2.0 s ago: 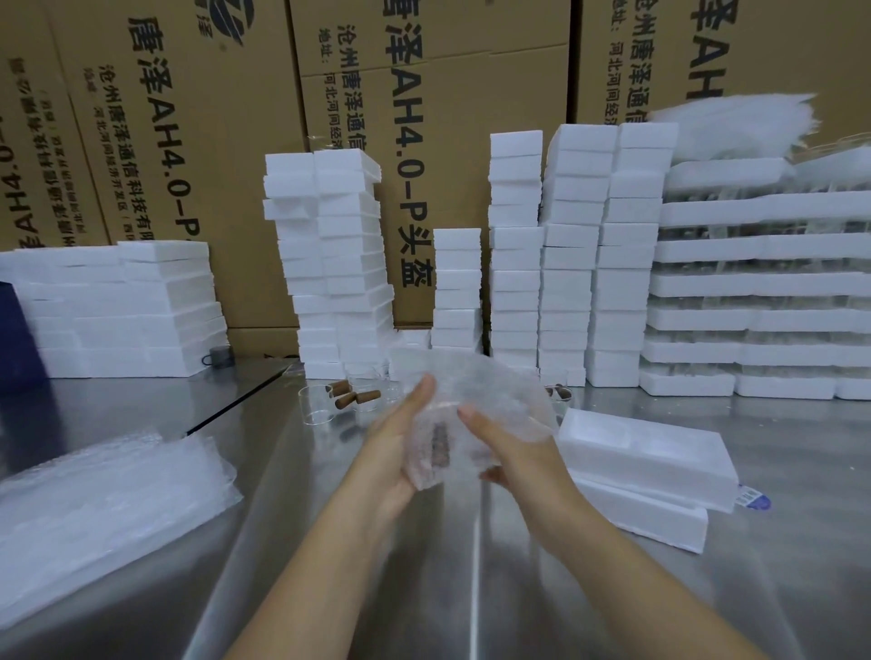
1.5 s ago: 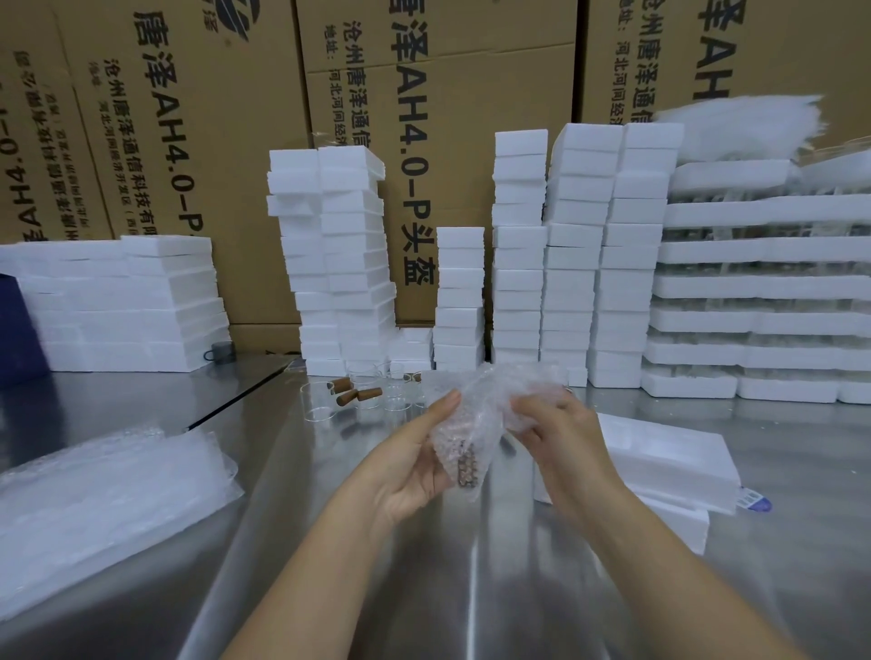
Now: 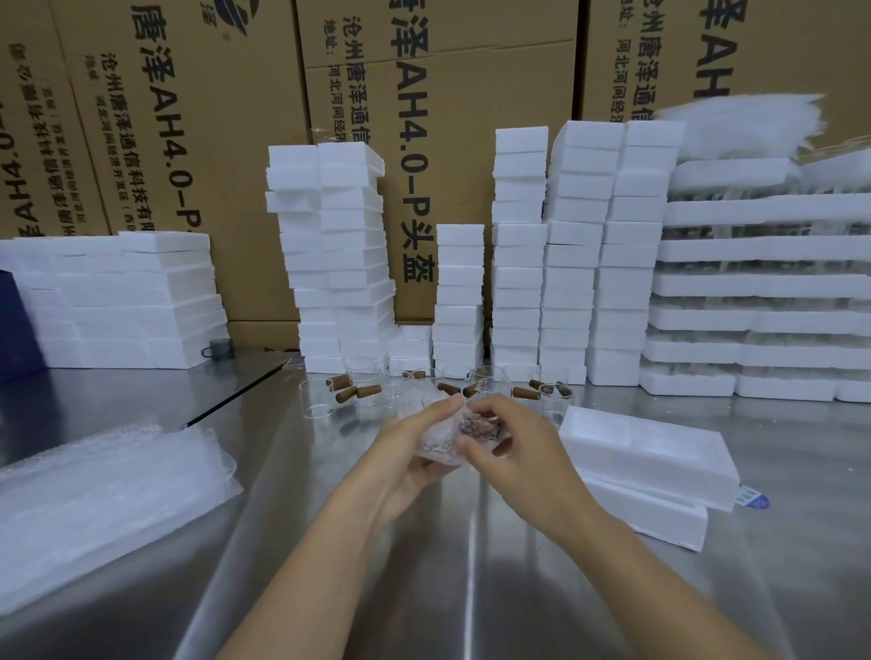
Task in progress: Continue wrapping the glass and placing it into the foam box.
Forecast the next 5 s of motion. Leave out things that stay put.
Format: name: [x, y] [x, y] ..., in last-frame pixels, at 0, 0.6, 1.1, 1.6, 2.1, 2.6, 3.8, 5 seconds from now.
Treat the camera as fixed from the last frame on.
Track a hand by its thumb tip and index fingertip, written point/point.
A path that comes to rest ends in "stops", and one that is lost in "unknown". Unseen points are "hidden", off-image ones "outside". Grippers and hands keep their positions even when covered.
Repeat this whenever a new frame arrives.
bubble-wrapped glass cup: [456, 433] [425, 415] [374, 383] [436, 398] [459, 430] [461, 437] [448, 449] [448, 449]
white foam box base: [651, 456] [651, 456] [500, 461] [460, 477] [464, 478] [460, 479] [471, 479] [471, 479]
white foam box lid: [649, 517] [649, 517] [649, 517] [649, 517] [649, 517] [649, 517] [649, 517] [454, 375]
left hand: [472, 406]/[470, 414] [427, 392]/[427, 403] [353, 358]/[370, 373] [438, 374]/[426, 380] [463, 423]/[448, 401] [466, 430]/[460, 387] [399, 414]/[409, 418] [434, 372]/[389, 339]
right hand: [461, 438]/[460, 415] [538, 414]/[550, 390] [416, 523]/[413, 475] [485, 488]/[478, 454] [485, 484]/[473, 478] [483, 486]/[473, 481] [528, 429]/[527, 414] [524, 385]/[538, 357]

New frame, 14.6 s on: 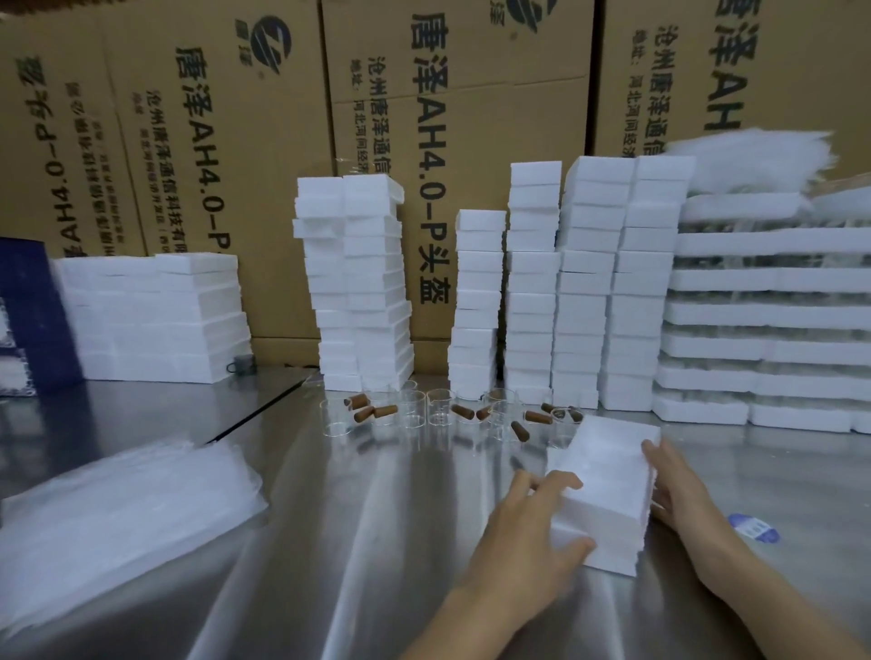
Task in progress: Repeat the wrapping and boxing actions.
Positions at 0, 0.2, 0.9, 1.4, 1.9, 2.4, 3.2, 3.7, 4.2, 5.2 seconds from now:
pair of white foam box halves: [603, 490] [608, 496] [630, 490] [630, 490] [630, 490] [630, 490] [630, 490] [630, 490] [615, 495] [654, 480]
bubble wrap bag: hidden hidden hidden [147, 486] [162, 495] [138, 482] [433, 495] [446, 502] [449, 517] [468, 513]
left hand: [593, 536]/[583, 482] [595, 540]/[590, 480] [573, 517]/[577, 432] [198, 487]/[177, 482] [189, 440]/[176, 471] [140, 444]/[138, 471] [498, 500]/[486, 502] [462, 504]/[453, 477] [418, 487]/[417, 476] [406, 534]/[403, 463]
right hand: [640, 440]/[627, 430] [630, 443]/[633, 435] [702, 439]/[694, 451] [719, 443]/[705, 456] [696, 447]/[692, 461] [689, 463]/[688, 466] [685, 454]/[676, 468] [678, 445]/[663, 468] [605, 459]/[605, 438] [559, 534]/[559, 531]

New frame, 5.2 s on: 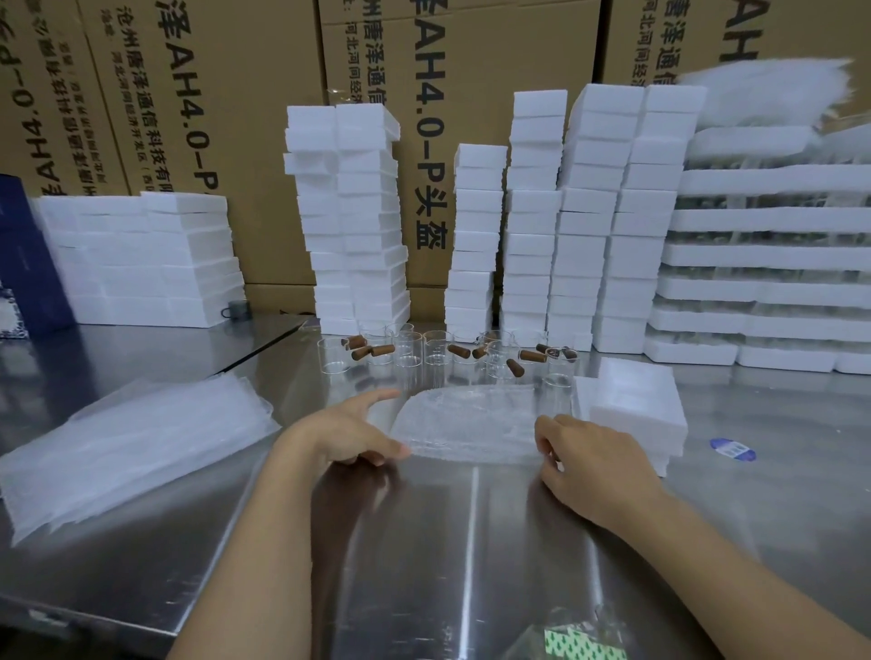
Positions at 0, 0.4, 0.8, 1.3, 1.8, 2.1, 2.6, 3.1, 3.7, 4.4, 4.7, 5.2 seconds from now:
bubble wrap bag: [465, 423] [474, 420] [456, 407] [431, 412] stops
glass cup with wooden handle: [502, 362] [502, 362] [502, 362] [502, 362] [502, 362] [535, 389] [538, 375] [505, 335] [517, 335] [511, 339] [511, 338] [521, 337]
left hand: [405, 455]/[401, 393] [423, 397]/[431, 368] [474, 414]/[463, 428] [475, 403]/[467, 408] [468, 400]/[463, 415] [471, 415]/[466, 416] [481, 404]/[484, 407] [504, 416]/[482, 341] [510, 432]/[509, 360] [511, 439]/[519, 365] [503, 408]/[504, 367] [514, 417]/[510, 365]
right hand: [550, 454]/[550, 451] [556, 443]/[554, 428] [516, 416]/[517, 387] [497, 375]/[499, 360] [518, 378]/[522, 407] [528, 406]/[527, 419] [547, 388]/[556, 389] [512, 383]/[513, 375] [515, 382]/[512, 366] [517, 376]/[501, 365] [519, 375]/[497, 370] [532, 373]/[505, 377]

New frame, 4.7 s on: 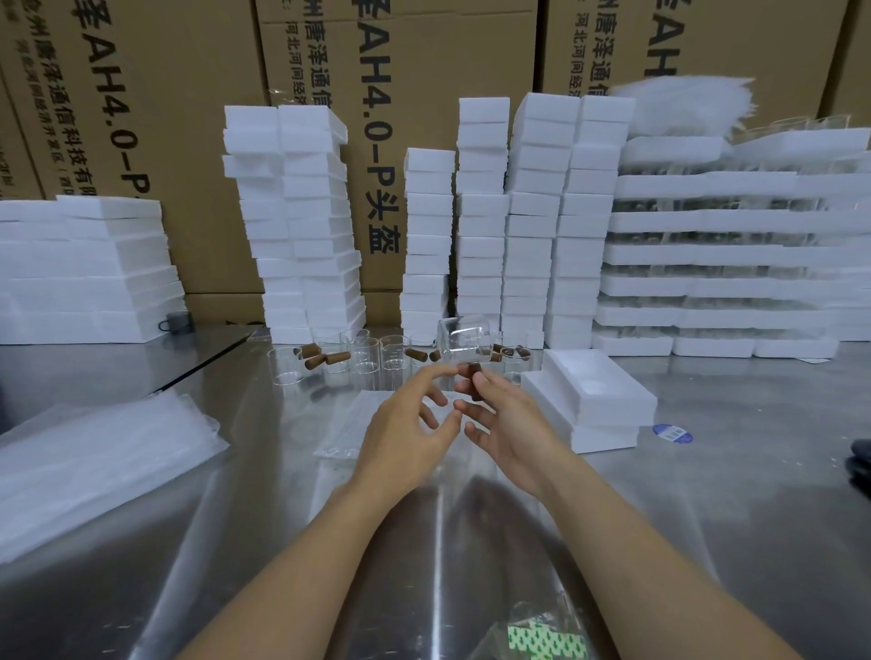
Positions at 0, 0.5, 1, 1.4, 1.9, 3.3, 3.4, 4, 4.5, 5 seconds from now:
bubble wrap bag: [365, 423] [365, 423] [365, 423] [365, 423] [365, 423] [365, 423] [365, 423] [365, 423] [395, 415] [394, 417]
glass cup with wooden handle: [464, 339] [474, 338] [449, 362] [429, 367] [434, 368] [446, 382] [444, 383] [499, 361] [499, 369] [443, 378]
left hand: [460, 409]/[459, 369] [471, 417]/[465, 366] [472, 399]/[436, 343] [462, 389]/[416, 353] [437, 372]/[424, 370] [435, 361]/[439, 379] [434, 363]/[436, 380] [451, 428]/[442, 397] [441, 432]/[437, 438] [386, 381]/[396, 388]
right hand: [475, 375]/[453, 371] [488, 373]/[461, 378] [484, 375]/[463, 389] [473, 364]/[463, 378] [444, 387]/[460, 342] [435, 402]/[456, 359] [436, 404]/[457, 357] [504, 382]/[499, 406] [504, 392]/[498, 409] [463, 402]/[458, 415]

